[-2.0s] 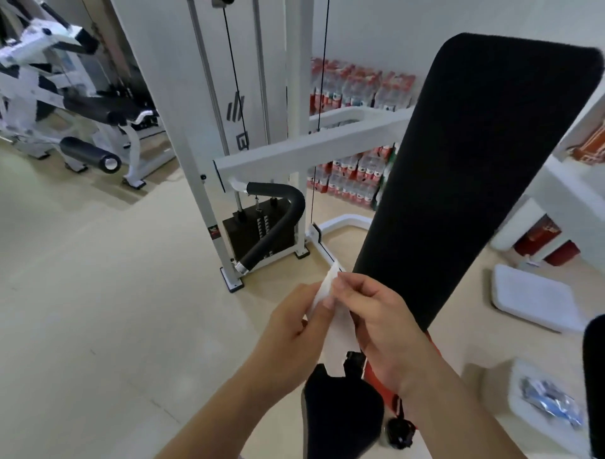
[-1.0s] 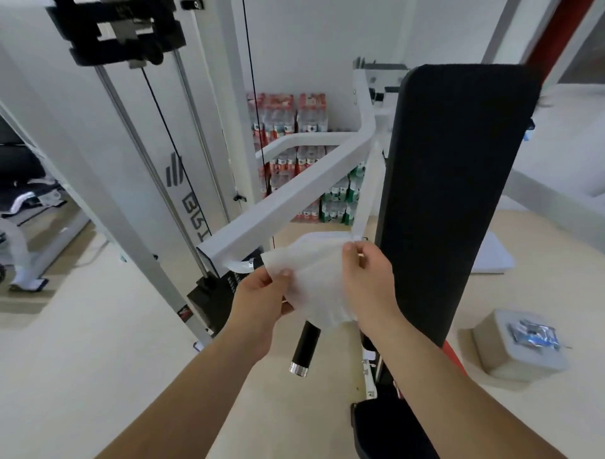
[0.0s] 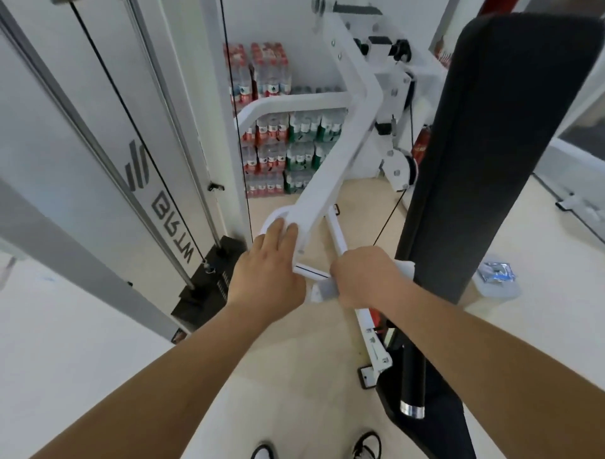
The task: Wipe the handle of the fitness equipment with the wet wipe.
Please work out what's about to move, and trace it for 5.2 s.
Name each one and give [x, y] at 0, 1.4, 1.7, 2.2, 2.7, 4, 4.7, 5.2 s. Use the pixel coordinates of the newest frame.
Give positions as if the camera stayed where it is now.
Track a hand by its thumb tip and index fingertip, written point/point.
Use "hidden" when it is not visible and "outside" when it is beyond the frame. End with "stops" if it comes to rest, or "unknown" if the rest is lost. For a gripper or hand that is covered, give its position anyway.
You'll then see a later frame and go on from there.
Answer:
white wet wipe: [364, 282] [357, 278] [373, 276] [336, 290] [356, 298] [340, 282] [367, 274] [347, 281]
right hand: [351, 288]/[351, 287] [363, 299]/[364, 285] [327, 293]/[324, 292] [337, 296]/[331, 281] [331, 317]/[334, 302] [357, 295]/[353, 289] [333, 296]/[329, 299] [365, 286]/[360, 284]

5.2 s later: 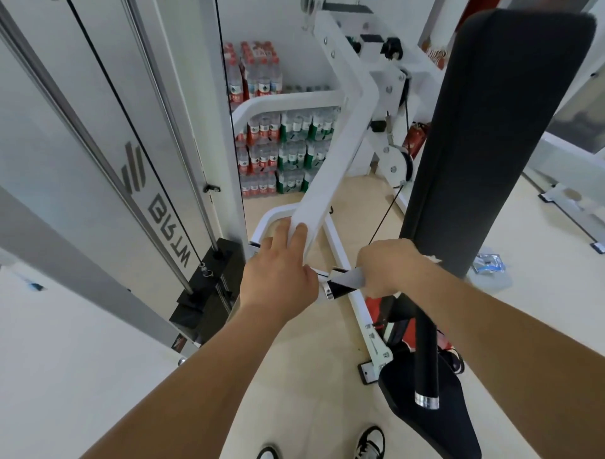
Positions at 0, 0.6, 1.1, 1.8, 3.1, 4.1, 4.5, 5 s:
white wet wipe: [355, 277] [380, 266] [331, 289] [372, 273] [405, 265] [426, 326] [425, 285] [427, 326]
left hand: [305, 264]/[299, 224] [298, 262]/[300, 223] [306, 260]/[303, 221] [303, 265]/[308, 234] [308, 273]/[325, 254] [304, 275]/[314, 268] stops
right hand: [373, 281]/[368, 280] [395, 275]/[391, 267] [352, 278]/[344, 273] [327, 288]/[324, 296] [398, 276]/[405, 280] [407, 340]/[418, 347] [410, 302]/[420, 302] [405, 344]/[417, 341]

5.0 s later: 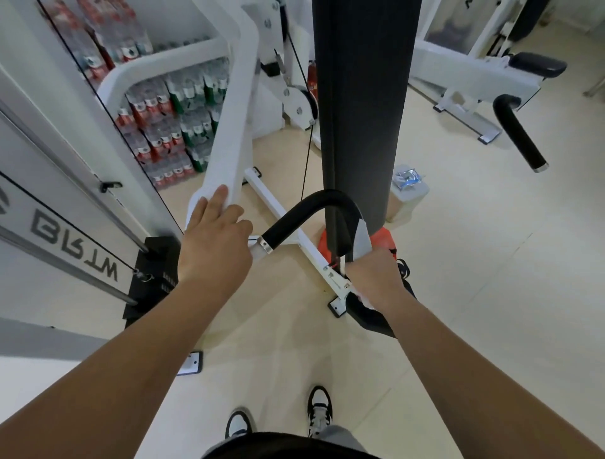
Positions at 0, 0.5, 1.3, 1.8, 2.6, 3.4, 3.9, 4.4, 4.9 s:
white wet wipe: [362, 244] [364, 255] [365, 251] [361, 245] [317, 210] [335, 216] [326, 202] [358, 265] [330, 200]
right hand: [349, 266]/[358, 260] [354, 274]/[362, 270] [353, 272]/[361, 269] [352, 264]/[362, 265] [310, 266]/[329, 188] [315, 223]/[316, 214] [338, 203]/[339, 195] [348, 262]/[363, 268] [331, 206]/[333, 197]

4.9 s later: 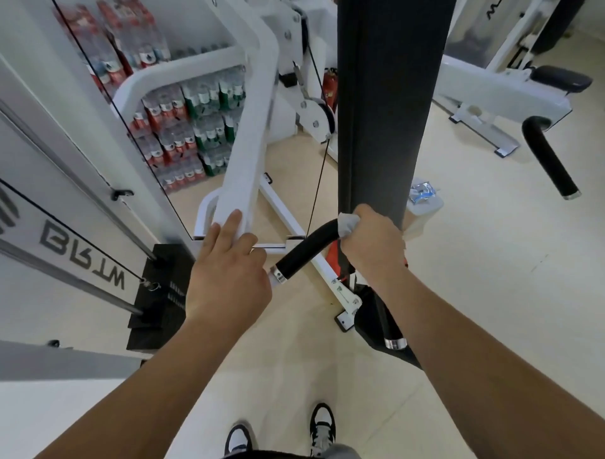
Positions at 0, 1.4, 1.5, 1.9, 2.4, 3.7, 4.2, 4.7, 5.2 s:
white wet wipe: [348, 225] [321, 234] [327, 229] [337, 227] [379, 293] [384, 324] [338, 227] [329, 237] [355, 235]
left hand: [259, 263]/[256, 256] [243, 261]/[254, 252] [241, 263]/[254, 251] [242, 269]/[252, 254] stops
right hand: [349, 233]/[352, 223] [275, 275]/[282, 278] [288, 266]/[292, 269] [337, 235]/[346, 234] [366, 299]/[379, 312] [370, 330]/[372, 335] [343, 231]/[348, 226] [297, 272]/[291, 274] [349, 239]/[358, 248]

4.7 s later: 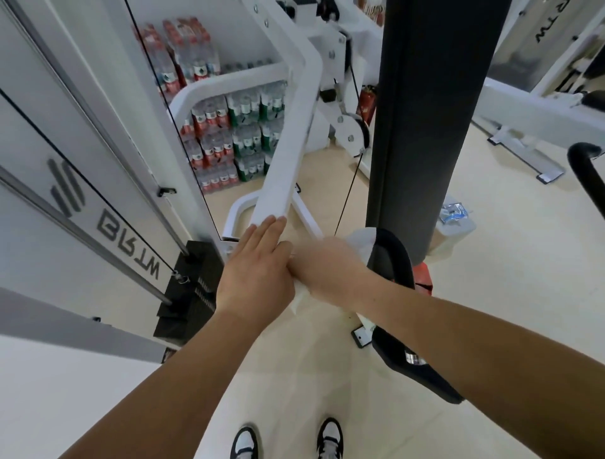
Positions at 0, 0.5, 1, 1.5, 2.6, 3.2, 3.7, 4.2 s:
white wet wipe: [357, 246] [383, 247] [408, 335] outside outside outside [496, 380] [437, 365]
left hand: [276, 265]/[285, 258] [276, 269]/[284, 261] [299, 366]/[327, 342] outside outside outside [490, 395]/[480, 386] [428, 385]/[423, 381]
right hand: [323, 277]/[317, 278] [376, 250]/[385, 260] [402, 345]/[407, 359] [440, 439]/[428, 450] outside outside [502, 370]/[494, 371] [435, 357]/[435, 367]

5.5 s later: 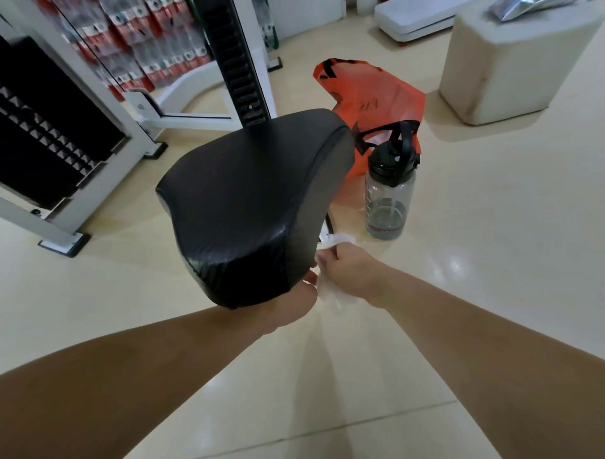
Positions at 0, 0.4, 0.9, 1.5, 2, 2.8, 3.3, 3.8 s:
white wet wipe: [335, 265] [341, 274] [342, 298] [343, 330] [326, 280] [350, 256] [352, 267] [349, 256]
left hand: [314, 294]/[328, 271] [318, 285]/[329, 279] [324, 288]/[329, 269] [348, 309]/[359, 309] [332, 252]/[333, 262] [329, 239]/[338, 253] [337, 255]/[353, 263] [332, 232]/[335, 250]
right hand: [323, 253]/[321, 272] [335, 277]/[330, 291] unknown

